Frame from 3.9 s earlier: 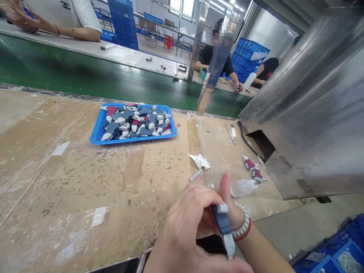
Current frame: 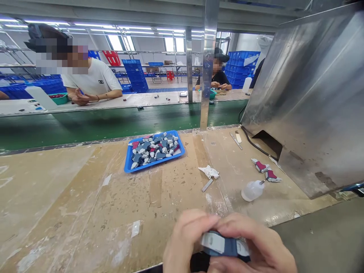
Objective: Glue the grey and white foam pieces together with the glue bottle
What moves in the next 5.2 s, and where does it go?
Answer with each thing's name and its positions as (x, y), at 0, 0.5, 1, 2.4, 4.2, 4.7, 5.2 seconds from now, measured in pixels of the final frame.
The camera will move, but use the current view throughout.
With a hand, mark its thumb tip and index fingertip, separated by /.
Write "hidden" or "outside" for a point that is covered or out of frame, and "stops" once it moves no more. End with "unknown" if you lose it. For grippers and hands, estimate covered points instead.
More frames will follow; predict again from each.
grey, white and maroon foam piece: hidden (224, 240) (233, 245) (233, 251) hidden hidden hidden
grey, white and maroon foam piece: (272, 176) (272, 176) (272, 176) (272, 176) (272, 176) (276, 174) (269, 255)

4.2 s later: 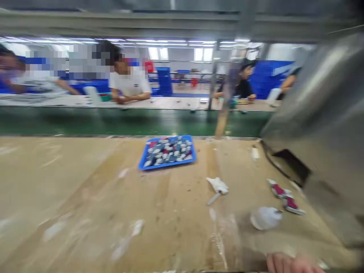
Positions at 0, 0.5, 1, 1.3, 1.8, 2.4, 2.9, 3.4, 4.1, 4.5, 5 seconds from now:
grey, white and maroon foam piece: (292, 206) (325, 214) hidden outside outside (227, 262) (212, 233) (212, 236) stops
translucent glue bottle: (265, 218) (265, 218) (265, 218) (265, 218) (265, 218) (265, 218) (275, 220) (278, 238) (270, 234) (254, 238) (250, 240)

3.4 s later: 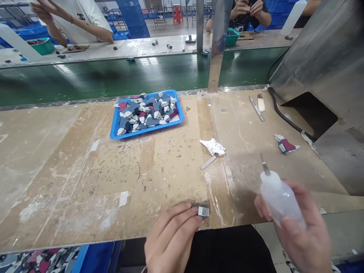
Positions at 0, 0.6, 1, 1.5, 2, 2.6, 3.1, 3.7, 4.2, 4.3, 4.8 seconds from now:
grey, white and maroon foam piece: (200, 212) (201, 212) (202, 213) (203, 214) (201, 216) (201, 204) (194, 200) (189, 197) (190, 191) (192, 190) (191, 187)
translucent glue bottle: (282, 202) (275, 203) (255, 215) (248, 215) (274, 216) (268, 215) (266, 207) (256, 211) (255, 222) (254, 228) (288, 243)
left hand: (194, 217)/(201, 221) (192, 218)/(201, 218) (192, 223)/(200, 219) (192, 222)/(200, 221) (192, 231)/(202, 230) (205, 214)/(209, 203) (199, 207)/(203, 207) (194, 199)/(203, 201) (195, 198)/(203, 201) (194, 199)/(202, 200) (196, 205)/(201, 198)
right hand: (277, 215)/(279, 188) (270, 209)/(265, 192) (250, 224)/(248, 204) (245, 233)/(241, 203) (272, 226)/(262, 204) (250, 214)/(254, 199) (240, 207)/(250, 196) (226, 221)/(238, 200) (225, 220)/(234, 203) (223, 222)/(234, 205) (245, 215)/(266, 201)

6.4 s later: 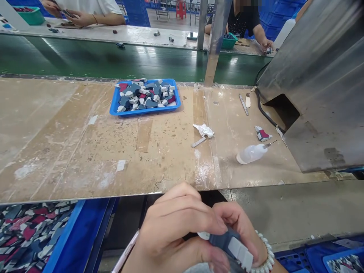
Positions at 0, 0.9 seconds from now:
grey, white and maroon foam piece: (226, 243) (215, 258)
left hand: (243, 270)/(225, 236) outside/(234, 247)
right hand: (255, 271)/(210, 233) outside/(200, 246)

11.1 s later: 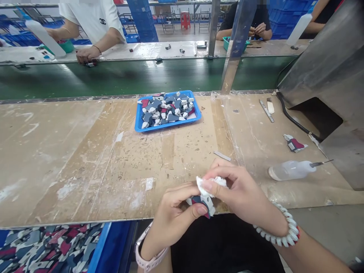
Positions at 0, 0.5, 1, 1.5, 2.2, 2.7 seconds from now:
grey, white and maroon foam piece: (202, 205) (202, 210) (201, 211) (203, 213) stops
crumpled white tissue: (210, 185) (215, 196) (212, 190) (216, 196) (218, 195) (217, 191)
left hand: (213, 211)/(214, 206) (211, 212)/(214, 209) (209, 214)/(213, 212) (212, 214)/(214, 215) (213, 213)/(213, 216) (210, 213)/(215, 211)
right hand: (200, 183)/(201, 190) (204, 202)/(194, 200) (203, 192)/(205, 202) (205, 206)/(201, 208) (204, 204)/(202, 204) (205, 195)/(209, 203)

